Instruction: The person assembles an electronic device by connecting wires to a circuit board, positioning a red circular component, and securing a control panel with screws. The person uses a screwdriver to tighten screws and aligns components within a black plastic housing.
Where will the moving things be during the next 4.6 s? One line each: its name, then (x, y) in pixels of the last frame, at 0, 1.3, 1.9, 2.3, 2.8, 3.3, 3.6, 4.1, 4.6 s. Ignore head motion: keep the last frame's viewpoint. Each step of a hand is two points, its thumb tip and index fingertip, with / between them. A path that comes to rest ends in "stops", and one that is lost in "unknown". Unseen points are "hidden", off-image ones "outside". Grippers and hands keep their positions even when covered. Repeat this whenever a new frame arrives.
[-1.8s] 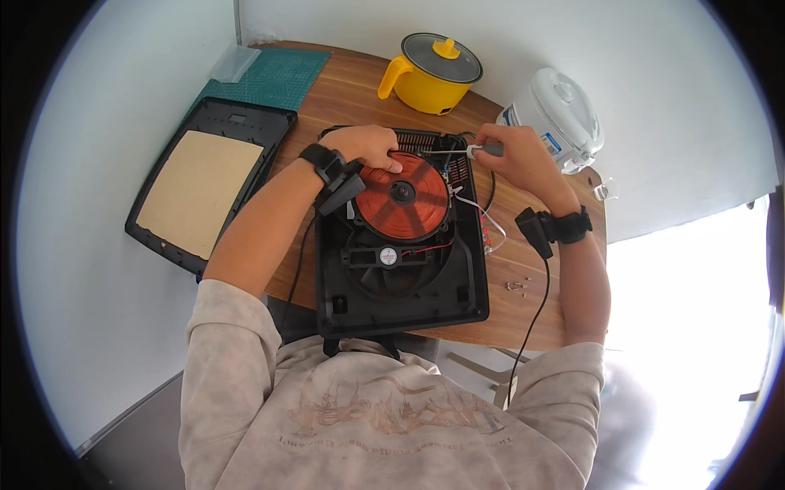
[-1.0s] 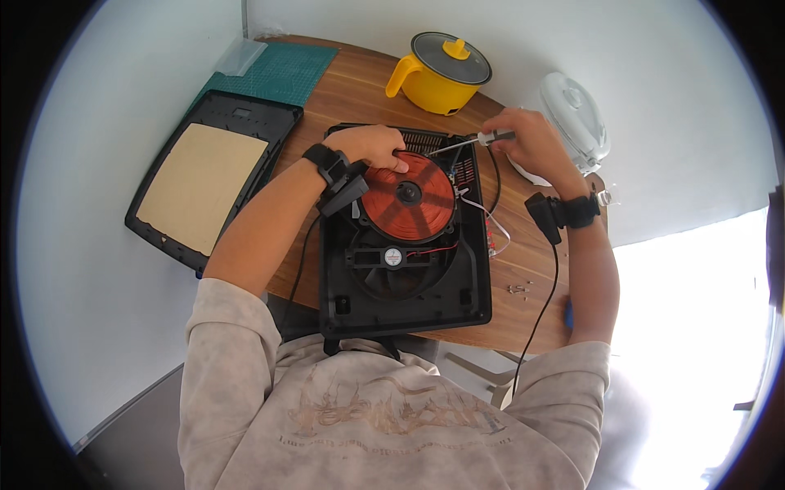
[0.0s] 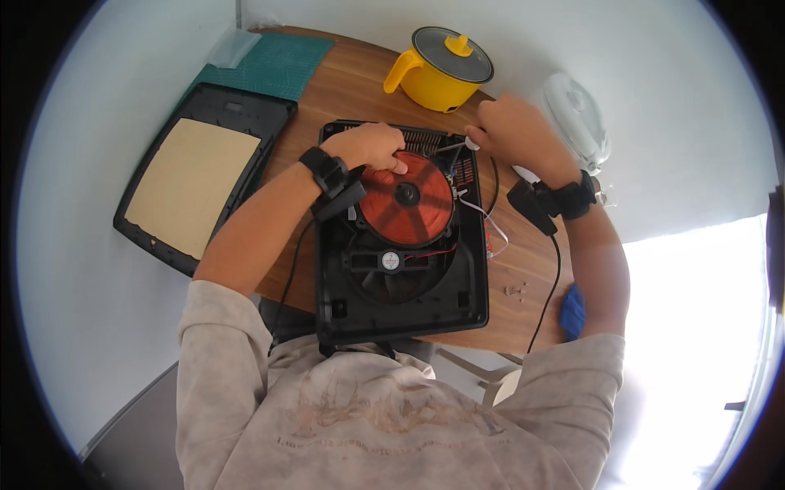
screwdriver with grey handle: (467, 143) (476, 133) (480, 131) (474, 128) (471, 120) (469, 115) (479, 135) (456, 145) (480, 134)
right hand: (471, 128)/(486, 126) (493, 132)/(484, 123) (498, 132)/(489, 124) (492, 127)/(480, 117) (489, 112)/(476, 106) (480, 105)/(467, 99) (492, 127)/(489, 124) (461, 136)/(470, 130) (500, 135)/(489, 125)

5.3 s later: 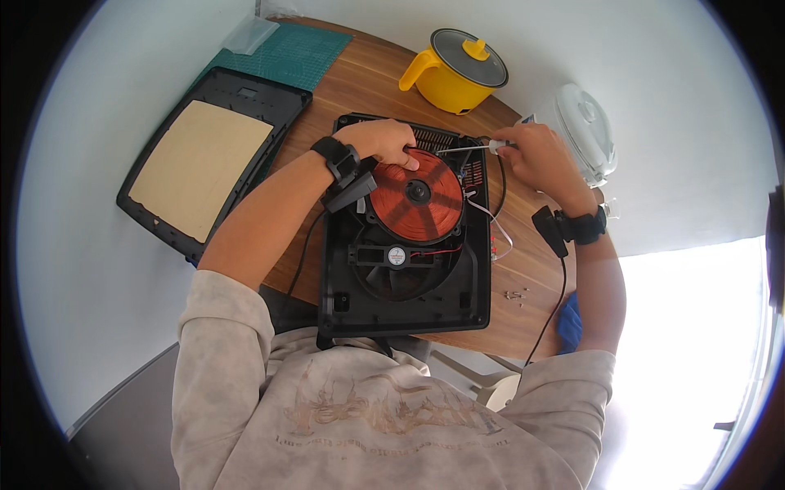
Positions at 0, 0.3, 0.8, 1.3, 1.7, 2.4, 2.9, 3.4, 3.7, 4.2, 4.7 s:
screwdriver with grey handle: (488, 147) (491, 147) (485, 136) (482, 140) (467, 144) (495, 136) (489, 133) (489, 137) (491, 138) (481, 139) (468, 154)
right hand: (509, 150)/(498, 138) (510, 150)/(500, 139) (500, 134)/(493, 123) (501, 142)/(495, 127) (478, 131)/(487, 131) (514, 134)/(500, 125) (507, 135)/(492, 123) (507, 139)/(495, 128) (509, 141)/(497, 129) (501, 139)/(486, 126) (483, 154)/(492, 151)

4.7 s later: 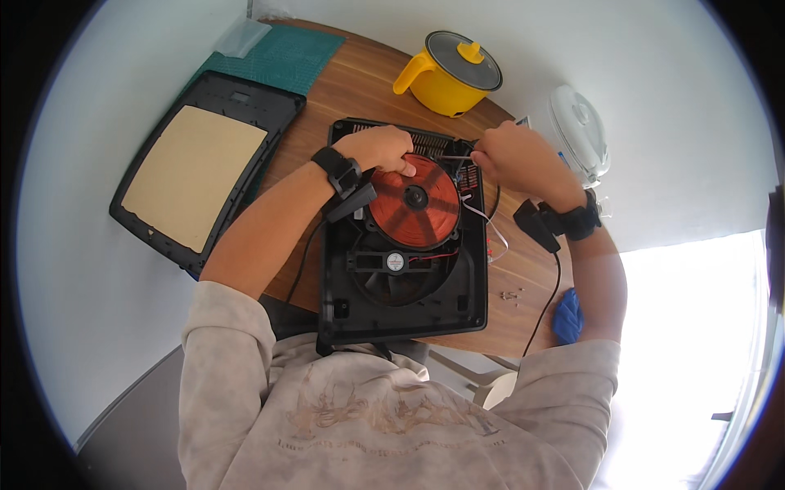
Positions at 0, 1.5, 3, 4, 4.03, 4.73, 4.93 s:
screwdriver with grey handle: (464, 158) (547, 294) (541, 291) (549, 297) stops
red control panel circuit board: (489, 246) (489, 246) (489, 246) (490, 246) (490, 244) (503, 247) (522, 253)
left hand: (409, 176)/(399, 160) (386, 150)/(393, 140) (353, 219)/(343, 208) (329, 235)/(333, 224) (328, 235)/(332, 224) (319, 232)/(325, 224) (320, 231)/(327, 222)
right hand: (479, 158)/(488, 154) (541, 298)/(539, 292) (530, 298)/(538, 292) (483, 274)/(489, 253) (482, 273)/(489, 254) (498, 268)/(509, 254) (525, 278)/(533, 255)

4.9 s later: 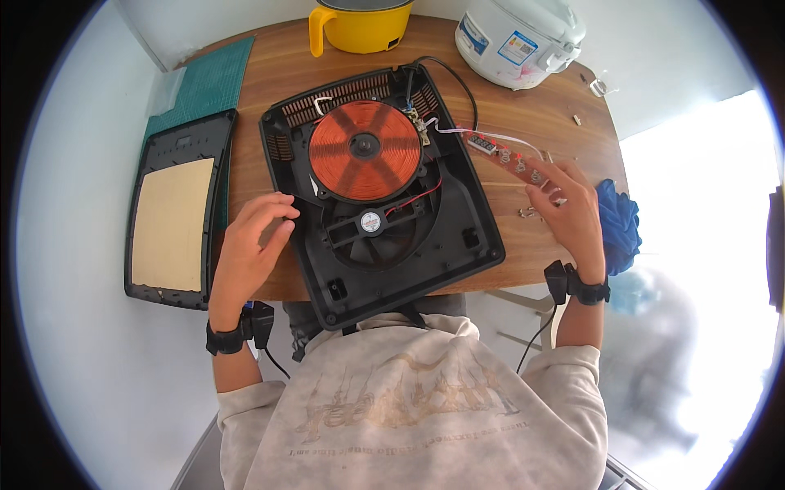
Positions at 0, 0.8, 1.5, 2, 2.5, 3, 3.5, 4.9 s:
red control panel circuit board: (512, 160) (440, 156) (426, 174) (393, 192) (361, 207) (349, 235) (366, 211) (349, 218)
left hand: (286, 225)/(289, 214) (326, 202)/(328, 183) (334, 217)/(334, 198) (374, 210)/(360, 168) (361, 247)/(358, 175) (326, 260)/(351, 201) (314, 255)/(325, 188) (300, 247)/(309, 211)
right hand: (535, 189)/(534, 159) (398, 202)/(370, 181) (470, 161)/(453, 146) (428, 236)/(431, 222) (382, 274)/(363, 237) (434, 198)/(410, 167) (443, 210)/(435, 168) (490, 234)/(491, 205)

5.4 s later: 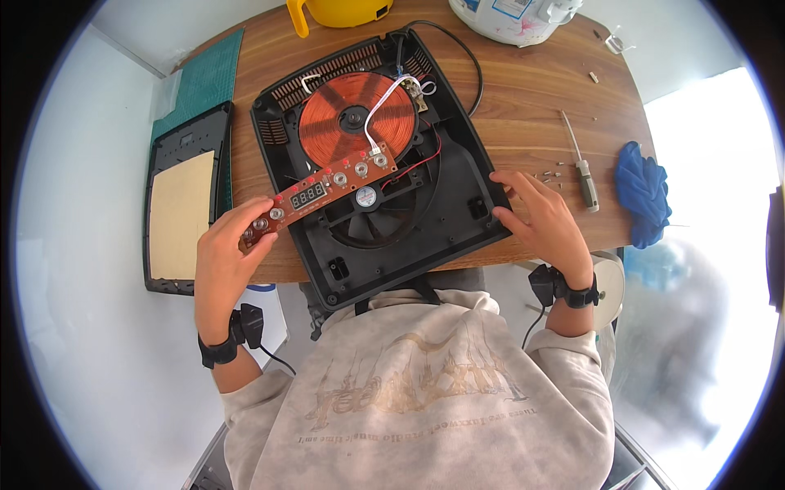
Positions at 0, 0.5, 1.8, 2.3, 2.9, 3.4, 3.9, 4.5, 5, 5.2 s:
red control panel circuit board: (312, 195) (336, 208) (300, 214) (369, 240) (420, 242) (418, 246) (419, 246) (411, 245) stops
left hand: (271, 239)/(267, 203) (288, 248)/(285, 211) (261, 260)/(254, 228) (320, 279)/(315, 246) (372, 282)/(371, 256) (356, 292)/(357, 258) (343, 294)/(333, 263) (335, 289)/(329, 261) stops
right hand: (499, 211)/(497, 178) (499, 210)/(496, 175) (499, 211)/(496, 175) (500, 208)/(498, 175) (500, 211)/(493, 198) (500, 218)/(496, 199) (499, 219)/(492, 194) (491, 219)/(487, 197) (490, 219)/(484, 196) (486, 214)/(479, 191)

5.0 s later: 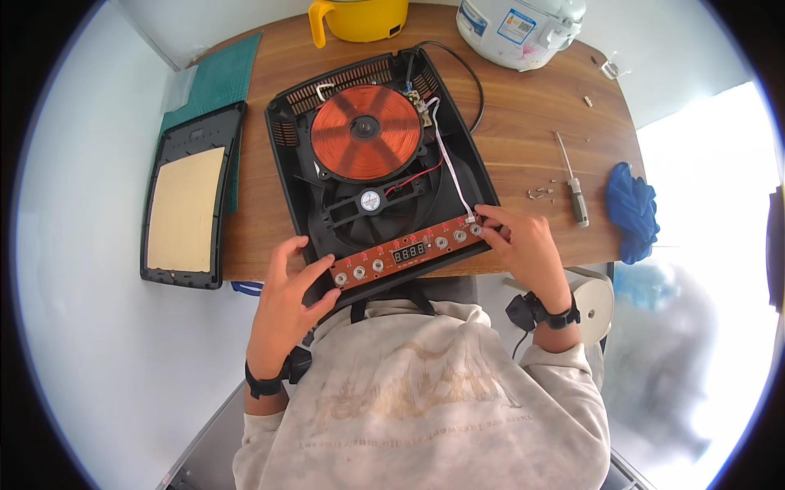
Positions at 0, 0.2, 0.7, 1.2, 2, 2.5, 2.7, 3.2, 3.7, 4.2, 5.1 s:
red control panel circuit board: (408, 252) (406, 250) (390, 209) (388, 183) (390, 188) stops
black cooker housing with copper coil and fan: (379, 175) (379, 177) (378, 139) (381, 119) stops
left hand: (330, 296)/(327, 264) (333, 296)/(331, 261) (315, 245)/(321, 211) (316, 215)/(315, 185) (312, 220)/(315, 189) (317, 222)/(320, 191) (316, 222)/(319, 190) (317, 220)/(319, 187) (315, 218)/(319, 186) (323, 212)/(320, 186) (314, 217)/(315, 188)
right hand: (484, 231)/(479, 209) (481, 225)/(475, 204) (467, 198)/(465, 177) (464, 178)/(464, 157) (472, 184)/(469, 158) (475, 190)/(472, 166) (474, 188)/(470, 166) (479, 188)/(472, 170) (476, 181)/(470, 164) (482, 181)/(473, 163) (478, 183)/(466, 171)

